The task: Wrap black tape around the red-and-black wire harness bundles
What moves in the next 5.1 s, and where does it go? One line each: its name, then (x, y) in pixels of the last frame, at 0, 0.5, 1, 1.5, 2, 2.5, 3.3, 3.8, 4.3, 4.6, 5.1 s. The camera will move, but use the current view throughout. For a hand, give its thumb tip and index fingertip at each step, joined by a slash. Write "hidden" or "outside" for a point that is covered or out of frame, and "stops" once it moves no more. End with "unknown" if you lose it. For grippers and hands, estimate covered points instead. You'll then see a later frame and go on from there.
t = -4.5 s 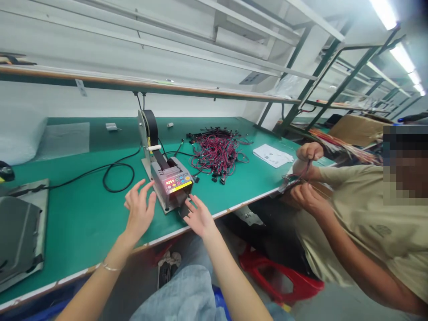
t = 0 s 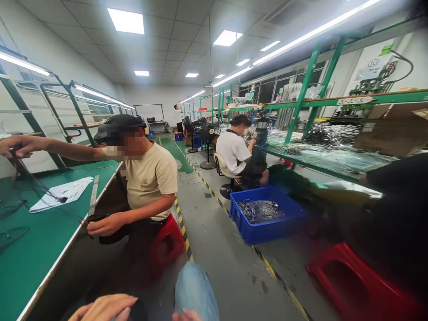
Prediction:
strip of black tape: hidden (184, 302) (158, 293) (149, 283) (177, 270) (174, 221) (152, 249) (156, 255) (148, 260) (147, 267) (152, 272)

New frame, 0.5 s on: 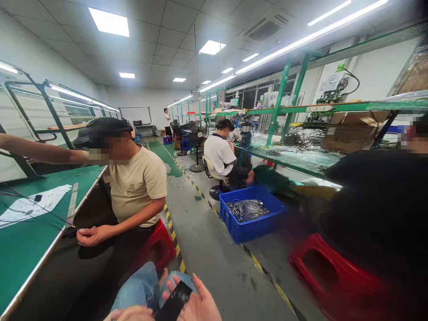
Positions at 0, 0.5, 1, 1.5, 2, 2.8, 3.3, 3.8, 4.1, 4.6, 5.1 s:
strip of black tape: (173, 303) (146, 297) (137, 289) (166, 273) (162, 224) (140, 255) (144, 261) (136, 266) (135, 275) (140, 279) (142, 276)
right hand: (194, 274)/(174, 278) (188, 262)/(181, 253) (178, 240)/(167, 239) (179, 224)/(170, 226) (168, 216)/(162, 213) (162, 241)/(155, 235) (166, 251)/(153, 247) (161, 256)/(151, 254) (159, 268)/(148, 268) (166, 271)/(155, 269) (169, 268)/(163, 265)

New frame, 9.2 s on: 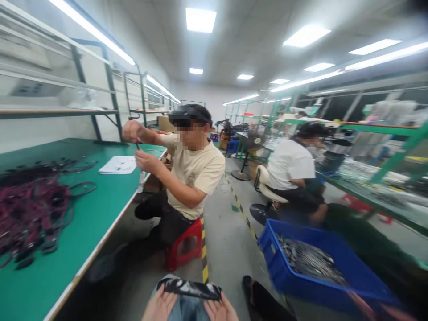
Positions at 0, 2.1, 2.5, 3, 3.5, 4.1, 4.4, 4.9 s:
strip of black tape: (190, 289) (208, 291) (193, 285) (191, 285) (191, 285) (192, 289) (192, 290) (191, 283)
left hand: (168, 287)/(166, 278) (163, 228)/(175, 212) (160, 290)/(165, 280) (155, 285)/(161, 277) (155, 288)/(160, 283) (153, 288)/(159, 282) (152, 287)/(157, 283) (153, 285)/(158, 273)

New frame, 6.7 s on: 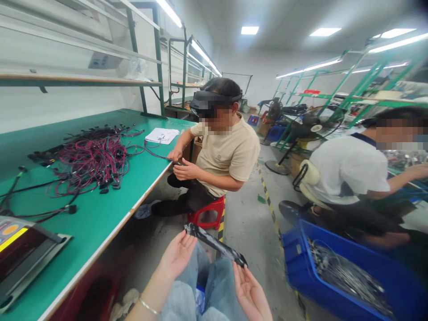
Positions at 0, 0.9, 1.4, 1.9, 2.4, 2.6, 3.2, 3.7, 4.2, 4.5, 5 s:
strip of black tape: (215, 243) (215, 248) (215, 250) (214, 252) (213, 253) (214, 253) (213, 254) (213, 255) stops
left hand: (187, 233)/(187, 229) (186, 237)/(188, 233) (186, 238)/(187, 236) (185, 240)/(186, 237) (186, 241)/(186, 238) (185, 241)/(186, 238) (186, 242)/(186, 238) (185, 243)/(185, 241) (185, 243)/(185, 241) (185, 243)/(185, 240) (184, 247)/(184, 245)
right hand: (241, 269)/(241, 261) (240, 273)/(240, 266) (239, 275)/(238, 267) (236, 276)/(238, 270) (235, 278)/(237, 272) (234, 278)/(237, 272) (234, 279)/(236, 274) (234, 279)/(236, 273) (234, 280)/(236, 274) (234, 281)/(235, 274) (234, 275)/(235, 271)

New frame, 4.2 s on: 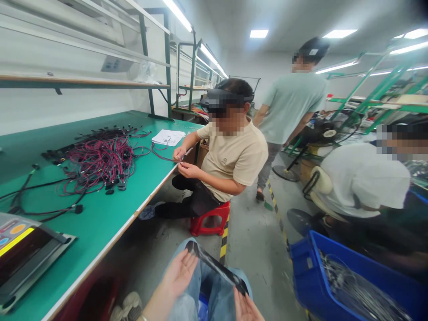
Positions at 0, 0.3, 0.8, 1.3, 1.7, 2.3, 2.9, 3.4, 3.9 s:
right hand: (240, 295)/(242, 288) (240, 295)/(241, 288) (240, 289)/(241, 285) (248, 284)/(241, 279) (248, 286)/(242, 280) stops

